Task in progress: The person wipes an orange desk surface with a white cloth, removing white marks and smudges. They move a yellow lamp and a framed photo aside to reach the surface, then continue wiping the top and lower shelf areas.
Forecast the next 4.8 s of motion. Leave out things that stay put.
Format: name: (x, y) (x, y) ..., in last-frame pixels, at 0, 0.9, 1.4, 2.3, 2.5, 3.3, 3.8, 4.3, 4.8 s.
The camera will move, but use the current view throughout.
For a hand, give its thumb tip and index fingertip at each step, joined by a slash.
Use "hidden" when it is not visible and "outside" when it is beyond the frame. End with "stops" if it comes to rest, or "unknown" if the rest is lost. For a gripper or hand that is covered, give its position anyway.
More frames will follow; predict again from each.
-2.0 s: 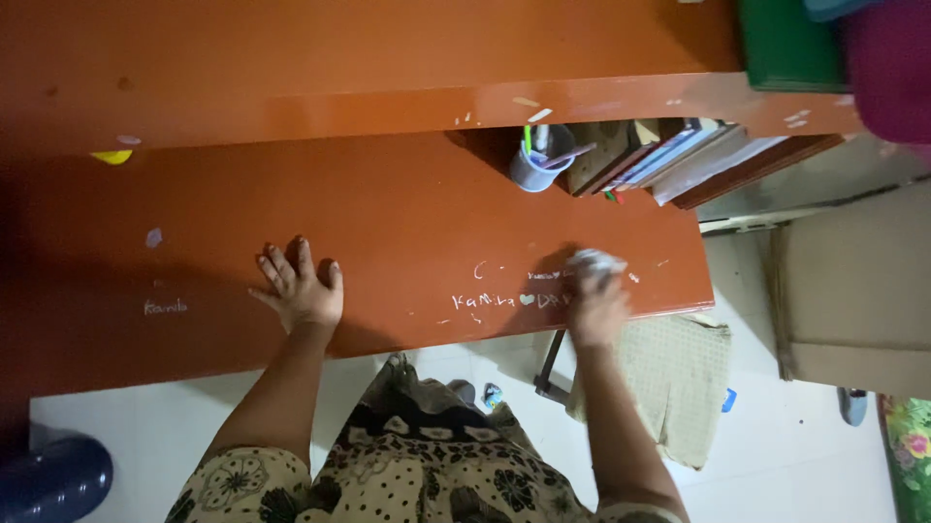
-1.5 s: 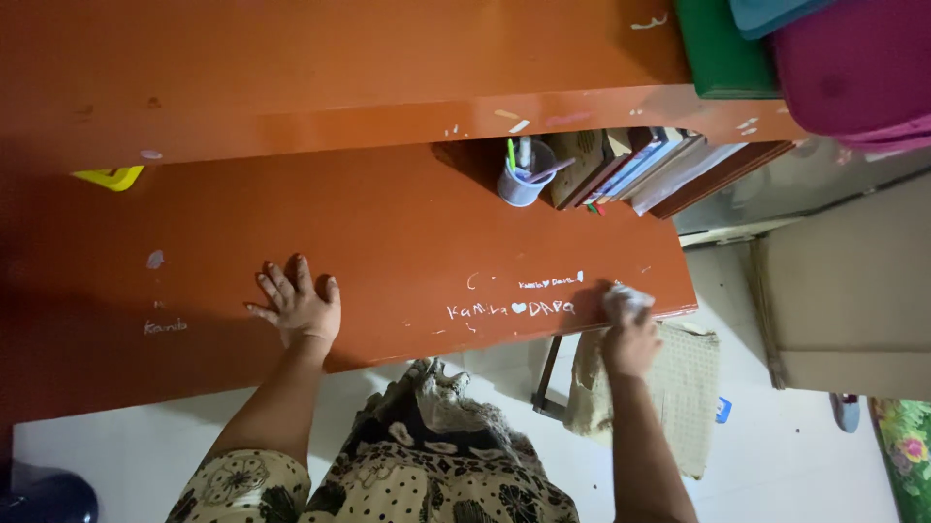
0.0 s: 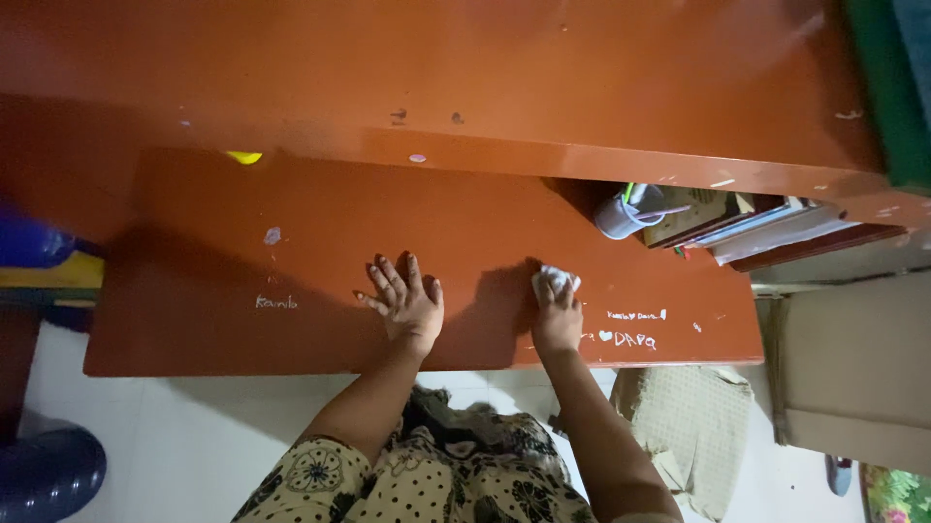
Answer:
crumpled white cloth: (556, 280) hidden hidden (588, 227) (557, 252) (696, 317) (606, 268) (740, 303) (646, 307)
left hand: (435, 282)/(405, 256) (423, 277)/(394, 251) (429, 270)/(402, 241) (449, 268)/(422, 243) (447, 266)/(422, 240) (441, 268)/(417, 243) stops
right hand: (537, 311)/(535, 275) (517, 183)/(520, 158) (467, 183)/(462, 160) (573, 247)/(574, 218) (545, 279)/(556, 248) (673, 310)/(687, 300) (605, 297)/(603, 270) (723, 312)/(745, 294) (640, 335)/(642, 304)

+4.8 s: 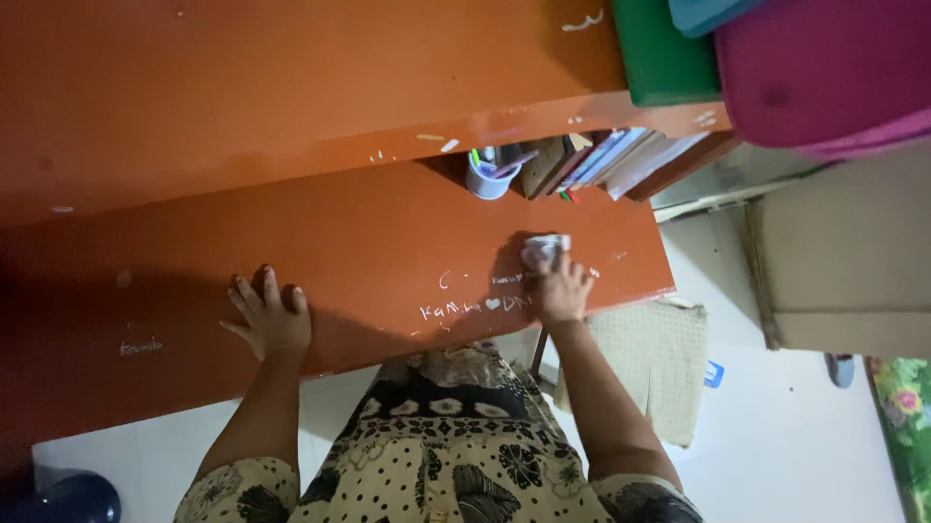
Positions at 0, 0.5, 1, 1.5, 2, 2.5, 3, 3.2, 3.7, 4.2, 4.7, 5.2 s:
crumpled white cloth: (545, 251) (612, 282) (457, 308) (566, 287) (623, 231) (445, 268) (455, 212) (421, 238) (393, 238) (230, 356) (330, 235) (148, 416)
left hand: (297, 288)/(266, 268) (299, 286)/(268, 265) (312, 287)/(289, 263) (324, 291)/(291, 270) (329, 285)/(278, 273) (325, 288)/(278, 276) (318, 292)/(273, 280) (318, 293)/(274, 280) (216, 348)/(228, 330) (121, 389)/(127, 376) (80, 411)/(83, 405) (60, 423)/(65, 418)
right hand: (547, 282)/(540, 249) (595, 300)/(603, 272) (465, 342)/(449, 316) (550, 293)/(549, 275) (590, 243)/(626, 221) (453, 292)/(443, 274) (460, 238)/(451, 209) (423, 279)/(432, 239) (406, 252)/(412, 217) (222, 388)/(228, 370) (324, 263)/(337, 216) (168, 389)/(148, 378)

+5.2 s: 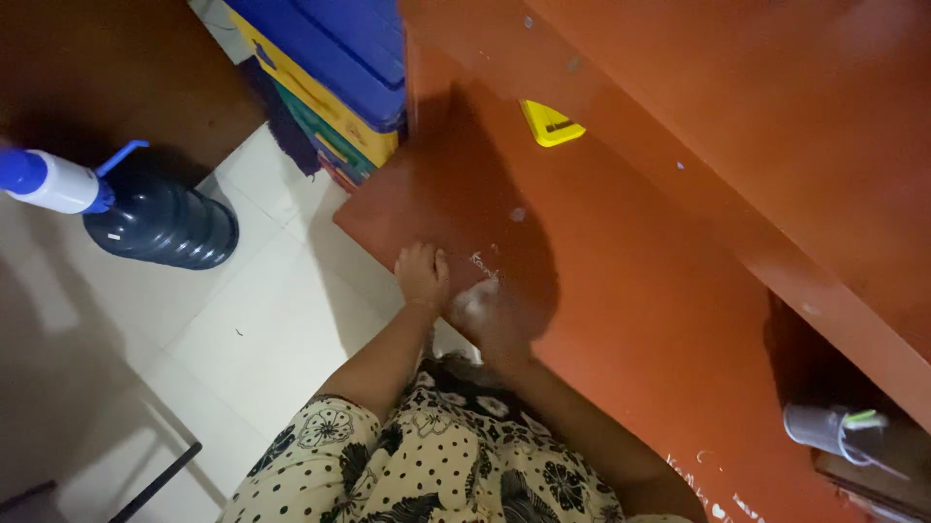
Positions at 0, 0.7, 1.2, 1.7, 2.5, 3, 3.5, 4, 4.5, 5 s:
crumpled white cloth: (476, 302) (587, 196) (489, 132) (708, 286) (568, 327) (725, 461) (573, 298) (691, 351) (489, 267) (566, 336)
left hand: (439, 252)/(437, 248) (442, 251)/(435, 237) (441, 249)/(438, 235) (450, 248)/(445, 230) (456, 242)/(452, 230) (457, 244)/(453, 230) (455, 241)/(444, 224) (448, 240)/(444, 223) (440, 236)/(432, 218) (412, 211)/(412, 198)
right hand: (506, 302)/(504, 281) (580, 193)/(613, 197) (484, 137)/(482, 128) (670, 294)/(719, 279) (566, 362)/(572, 342) (705, 450)/(735, 450) (564, 330)/(571, 302) (665, 343)/(705, 351) (481, 298)/(487, 278) (548, 328)/(582, 340)

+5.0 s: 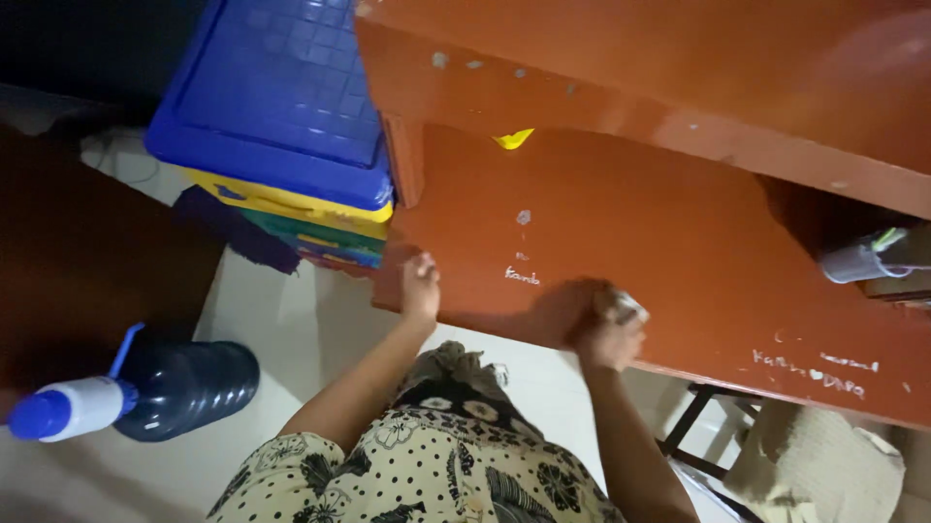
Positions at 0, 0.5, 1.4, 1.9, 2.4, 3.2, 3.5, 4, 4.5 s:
crumpled white cloth: (621, 308) (411, 241) (641, 306) (459, 187) (597, 219) (512, 271) (688, 348) (599, 323) (784, 345)
left hand: (436, 265)/(429, 254) (371, 263)/(375, 255) (457, 273)/(447, 233) (457, 270)/(445, 230) (456, 272)/(445, 236) (451, 264)/(446, 232) (452, 259)/(447, 228) (568, 278)/(558, 248) (581, 283)/(566, 253)
right hand: (604, 308)/(636, 304) (413, 266)/(399, 241) (610, 310)/(640, 297) (460, 211)/(462, 187) (589, 214)/(606, 208) (514, 300)/(506, 272) (665, 368)/(682, 343) (596, 353)/(587, 337) (745, 348)/(775, 332)

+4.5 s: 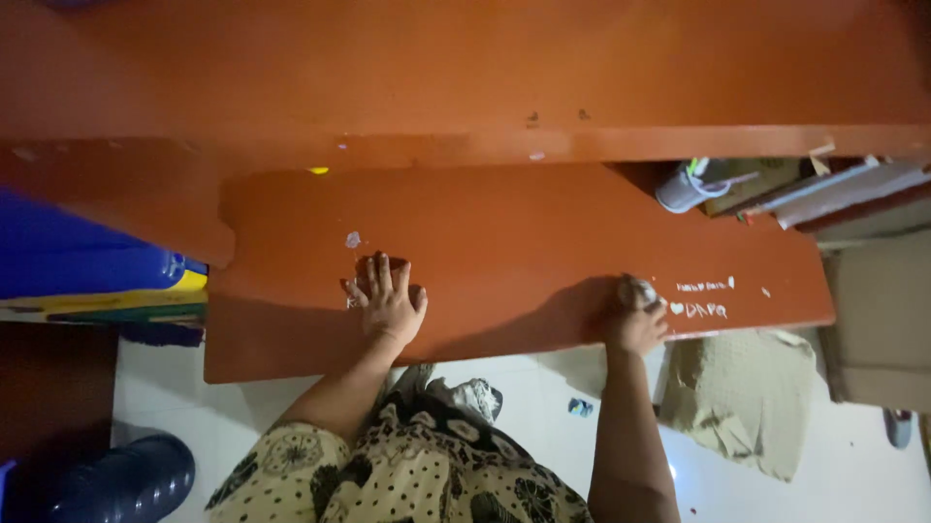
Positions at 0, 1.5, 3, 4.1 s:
crumpled white cloth: (639, 293) hidden (529, 239) (588, 319)
right hand: (606, 306)/(630, 283) (533, 165)/(562, 140) (535, 264)/(550, 233) (590, 352)/(587, 329)

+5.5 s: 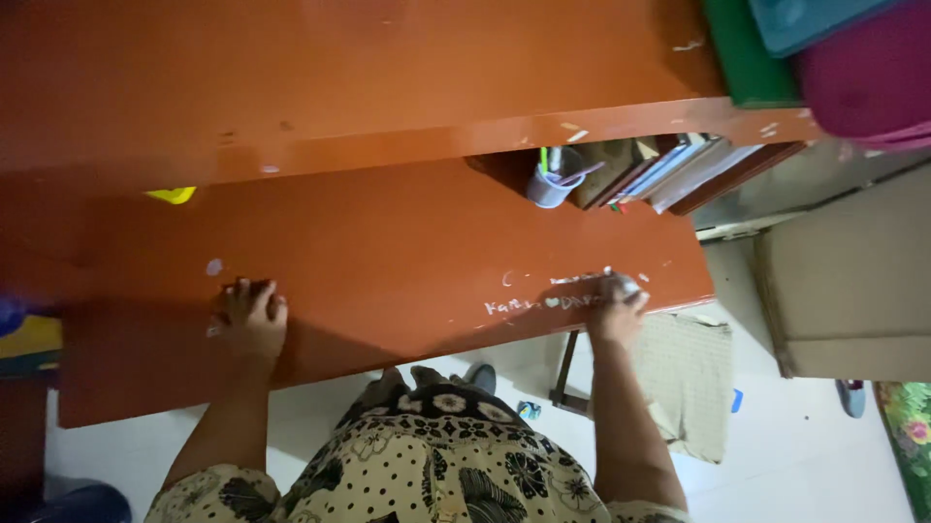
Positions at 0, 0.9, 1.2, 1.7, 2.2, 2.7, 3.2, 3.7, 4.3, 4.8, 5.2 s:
crumpled white cloth: (621, 288) (699, 242) (580, 241) (743, 250) (599, 290) (671, 227) (758, 153) (787, 159) (821, 166) (825, 156) (559, 170)
left hand: (280, 295)/(271, 280) (468, 287)/(445, 259) (467, 290)/(444, 262) (468, 287)/(444, 261) (466, 295)/(446, 266) (460, 304)/(439, 275) (464, 304)/(440, 276) (472, 302)/(449, 270) (474, 309)/(449, 276) (467, 305)/(444, 273) (468, 313)/(444, 275)
right hand: (599, 301)/(611, 273) (682, 250)/(711, 238) (592, 263)/(580, 244) (726, 256)/(734, 239) (591, 295)/(611, 283) (672, 228)/(670, 233) (713, 165)/(768, 135) (902, 128)/(928, 133) (784, 167)/(831, 138) (804, 164)/(831, 141) (542, 193)/(527, 170)

